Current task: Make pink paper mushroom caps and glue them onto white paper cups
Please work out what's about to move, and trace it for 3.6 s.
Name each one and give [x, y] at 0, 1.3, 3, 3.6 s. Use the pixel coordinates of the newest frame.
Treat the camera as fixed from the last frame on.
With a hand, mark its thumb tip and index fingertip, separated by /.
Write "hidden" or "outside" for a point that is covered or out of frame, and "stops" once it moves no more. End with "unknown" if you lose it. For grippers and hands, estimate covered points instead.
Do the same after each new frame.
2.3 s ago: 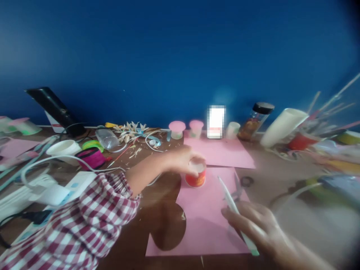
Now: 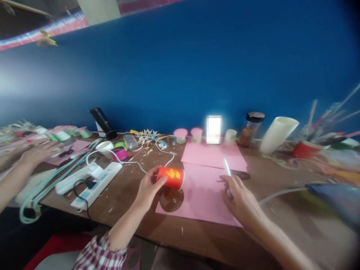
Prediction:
red paper cup: [171, 178] [193, 188] [189, 183] [188, 183]
white pen with green end: [227, 170] [230, 182] [204, 175] [203, 173]
left hand: [166, 177]/[162, 167] [178, 208]/[182, 205] [190, 222]/[185, 219] [189, 193]/[190, 170]
right hand: [226, 190]/[221, 179] [222, 191]/[220, 182] [195, 187]/[196, 176] [193, 186]/[194, 173]

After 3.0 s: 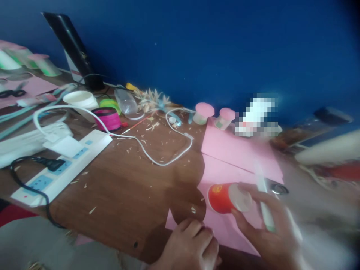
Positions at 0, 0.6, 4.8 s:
white pen with green end: [264, 199] [264, 194] [262, 192]
left hand: [221, 253]/[213, 246] [236, 224]/[233, 180] unknown
right hand: [238, 207]/[246, 193] [238, 208]/[248, 191] [264, 194]/[260, 194]

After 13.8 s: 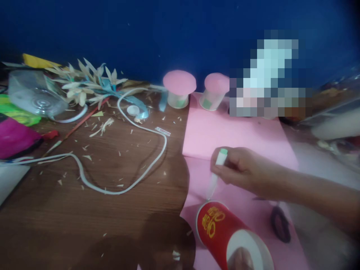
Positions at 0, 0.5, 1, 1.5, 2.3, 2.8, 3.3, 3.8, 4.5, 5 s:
red paper cup: hidden hidden [185, 265] [314, 158] outside stops
white pen with green end: [217, 173] outside hidden hidden hidden outside outside outside outside outside
right hand: [215, 169]/[227, 180] outside unknown

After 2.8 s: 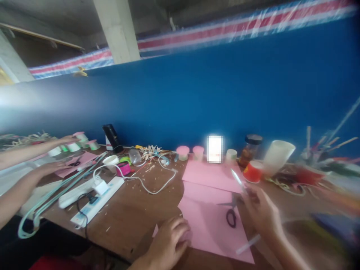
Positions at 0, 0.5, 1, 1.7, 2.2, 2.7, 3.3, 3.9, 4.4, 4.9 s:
white pen with green end: [238, 181] [234, 182] [234, 175] [255, 160] [254, 161] [253, 161] [255, 161] [253, 163] [257, 165] [257, 165]
left hand: [186, 241]/[193, 230] [185, 242]/[189, 232] [182, 240]/[188, 236] unknown
right hand: [244, 194]/[245, 187] [239, 191]/[240, 193] [247, 183]/[247, 182] [259, 166]/[261, 163] [260, 166]/[262, 163] [256, 164]/[259, 159] [255, 167]/[257, 162] [257, 168]/[260, 158] [247, 206]/[240, 204] [249, 203]/[236, 198]

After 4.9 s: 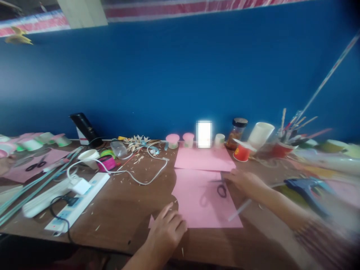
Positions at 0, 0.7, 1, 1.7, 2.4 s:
black-handled scissors: [223, 183] [215, 188] [216, 179] [225, 178] [214, 188]
pink paper sheet with cutouts: [204, 200] [204, 200] [204, 200] [196, 201] [186, 205]
left hand: [185, 224]/[185, 226] [175, 223]/[177, 226] [173, 224]/[177, 225] [167, 221]/[173, 224] [153, 223]/[150, 219]
right hand: [237, 180]/[225, 177] [228, 182]/[222, 183] [219, 180]/[217, 178] [235, 175]/[222, 176] [217, 199]/[210, 190]

